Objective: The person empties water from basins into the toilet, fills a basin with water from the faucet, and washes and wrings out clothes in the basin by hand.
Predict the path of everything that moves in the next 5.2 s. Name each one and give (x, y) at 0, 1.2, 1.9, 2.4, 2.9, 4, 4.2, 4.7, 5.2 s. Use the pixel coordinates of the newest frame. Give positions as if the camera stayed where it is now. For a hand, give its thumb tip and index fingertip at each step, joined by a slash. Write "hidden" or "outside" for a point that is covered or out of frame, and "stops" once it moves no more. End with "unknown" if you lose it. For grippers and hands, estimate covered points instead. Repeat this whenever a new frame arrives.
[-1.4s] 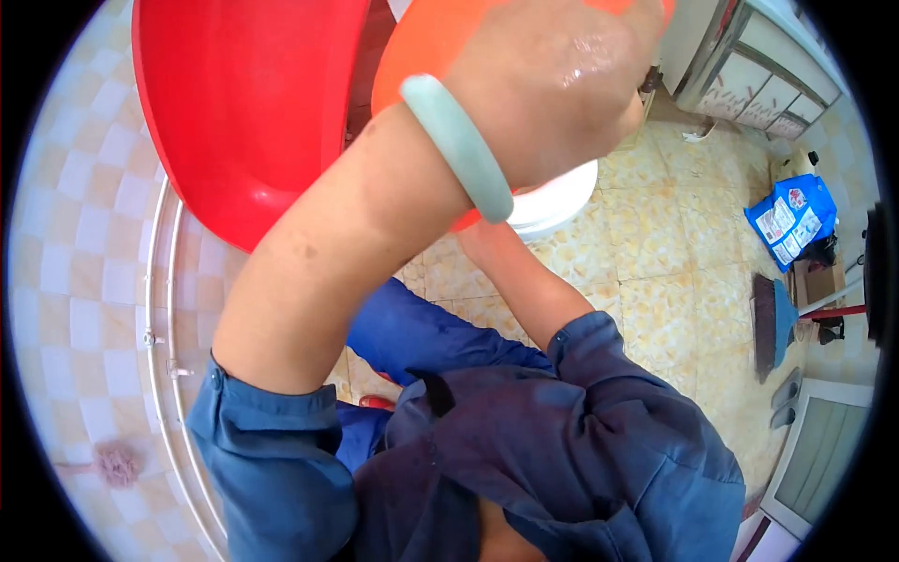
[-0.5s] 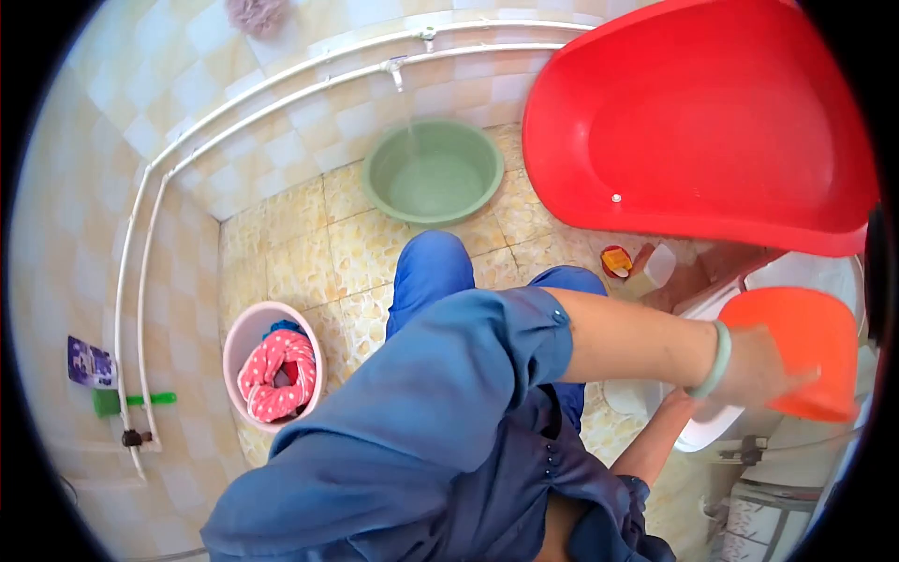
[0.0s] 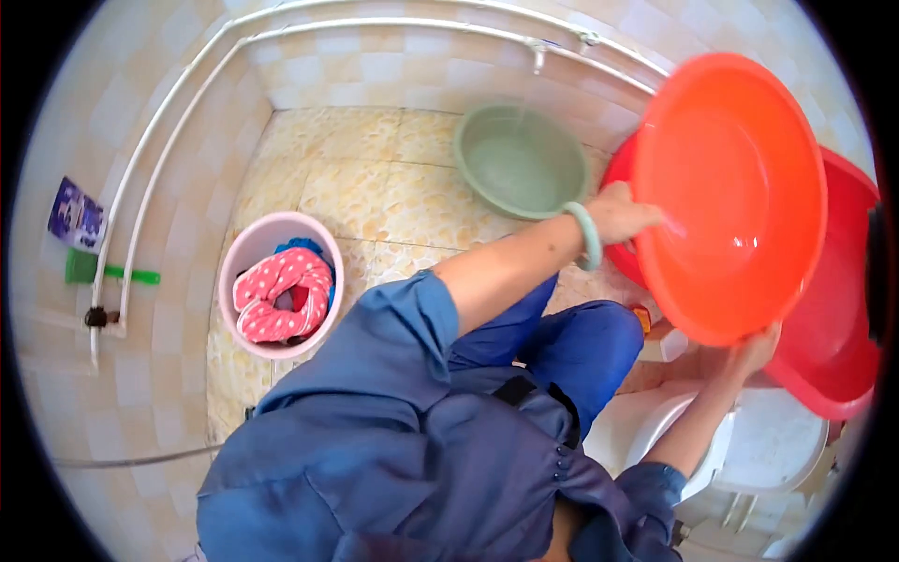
orange plastic basin: (728, 200) (381, 147) stops
left hand: (659, 218)/(661, 215) (377, 183)/(381, 188) (347, 229)/(352, 232) (332, 170)/(324, 174) (508, 98)/(507, 100) (613, 207)/(614, 209) (610, 210)/(613, 212) (601, 209)/(608, 209) (601, 208)/(605, 209)
right hand: (770, 319)/(770, 306) (618, 306)/(617, 305) (573, 389)/(580, 381) (611, 375)/(608, 377) (677, 278)/(677, 276) (610, 206)/(608, 197) (604, 211)/(602, 201) (595, 214)/(594, 206) (594, 212)/(592, 203)

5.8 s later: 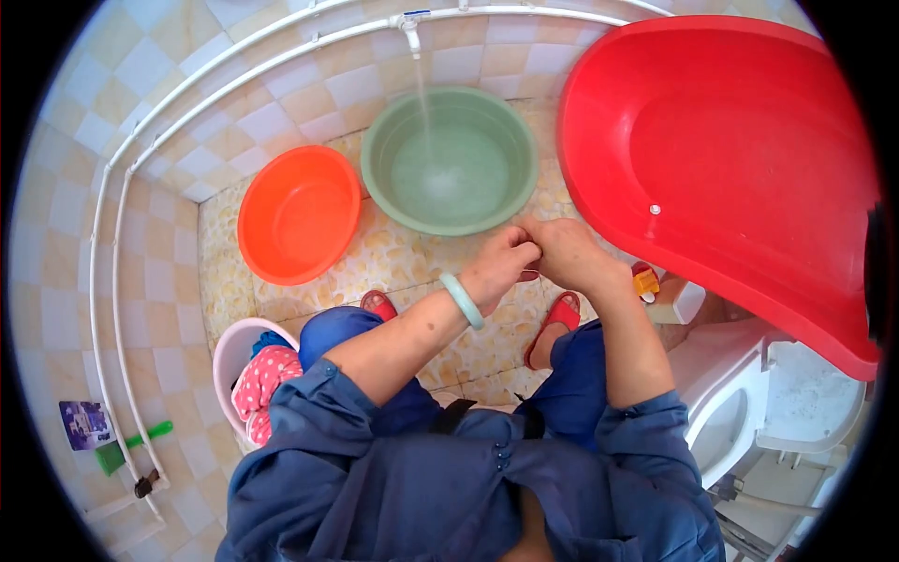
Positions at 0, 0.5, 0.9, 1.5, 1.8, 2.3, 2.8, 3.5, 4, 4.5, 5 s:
left hand: (539, 246)/(548, 242) (543, 250)/(551, 246) (530, 243)/(531, 223) (568, 539)/(604, 551) (576, 524)/(602, 525) (597, 496)/(594, 491) (603, 391)/(599, 370) (608, 496)/(632, 487) (595, 477)/(604, 481) (589, 438)/(610, 416) (541, 439)/(608, 427)
right hand: (536, 251)/(533, 237) (535, 253)/(532, 236) (557, 236)/(553, 214) (540, 245)/(539, 221) (534, 245)/(535, 229) (531, 251)/(534, 244) (534, 253)/(531, 241) (539, 245)/(538, 226) (532, 247)/(538, 241) (535, 251)/(535, 237) (558, 242)/(556, 217)

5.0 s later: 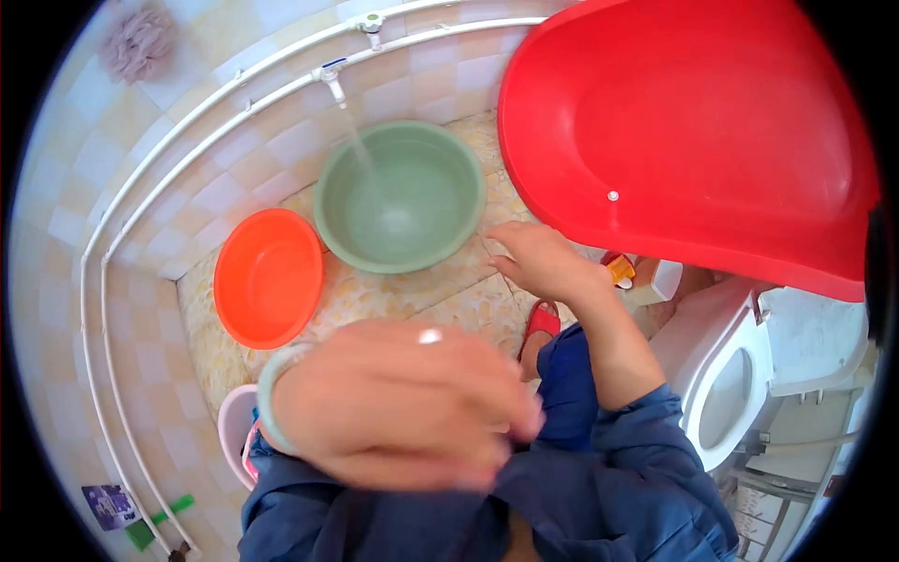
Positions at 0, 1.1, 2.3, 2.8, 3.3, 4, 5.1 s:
left hand: (459, 470)/(514, 457) outside unknown
right hand: (499, 262)/(493, 238) outside unknown

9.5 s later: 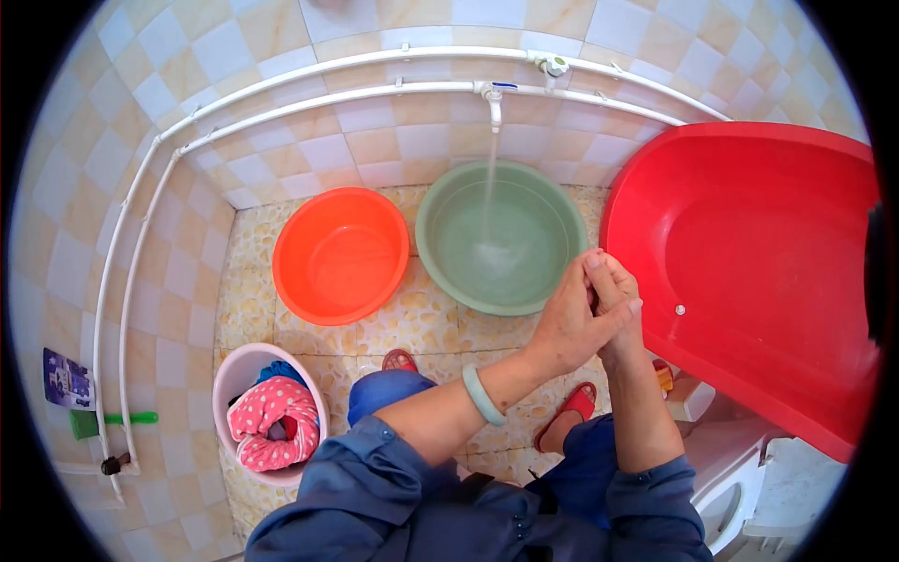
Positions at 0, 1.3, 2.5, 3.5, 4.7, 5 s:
pink polka-dot garment: (271, 420) (271, 420) (244, 423) (262, 442) (264, 440) (272, 432)
purple garment: hidden hidden (234, 414) (234, 414) (234, 414) (236, 392)
left hand: (632, 305)/(608, 260) (631, 307)/(608, 276) (294, 407)/(287, 386) (285, 463)/(266, 444) (262, 427)/(259, 427) (277, 417)/(257, 397)
right hand: (592, 254)/(587, 278) (596, 259)/(585, 281) (590, 280)/(590, 304) (556, 296)/(558, 319) (546, 288)/(550, 311) (542, 296)/(548, 318)

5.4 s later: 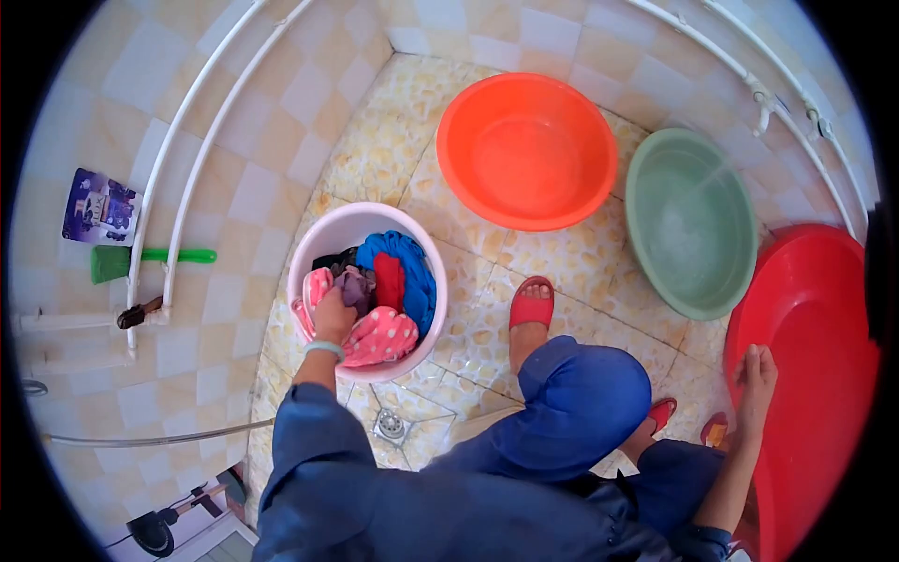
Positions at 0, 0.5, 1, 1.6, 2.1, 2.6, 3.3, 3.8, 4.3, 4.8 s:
green plastic basin: (691, 223) (691, 223) (691, 223) (691, 223) (691, 223) (694, 225) (690, 238) (687, 249) stops
purple garment: (353, 288) (375, 319) hidden (818, 365) (778, 246) (768, 259) stops
left hand: (349, 306)/(340, 293) (343, 290)/(335, 269) (778, 422)/(799, 426) (767, 442)/(799, 423) (760, 421)/(786, 392) (756, 425)/(779, 397) (758, 422)/(779, 395) (750, 425)/(772, 402) (741, 434)/(767, 410) (724, 432)/(747, 409)
right hand: (756, 344)/(746, 363) (750, 357)/(741, 371) (815, 403)/(801, 358) (760, 340)/(755, 333) (743, 259)/(745, 259) (662, 301)/(664, 293) (643, 314)/(645, 300) (631, 333)/(636, 319) (721, 337)/(723, 330) (722, 330)/(722, 324)

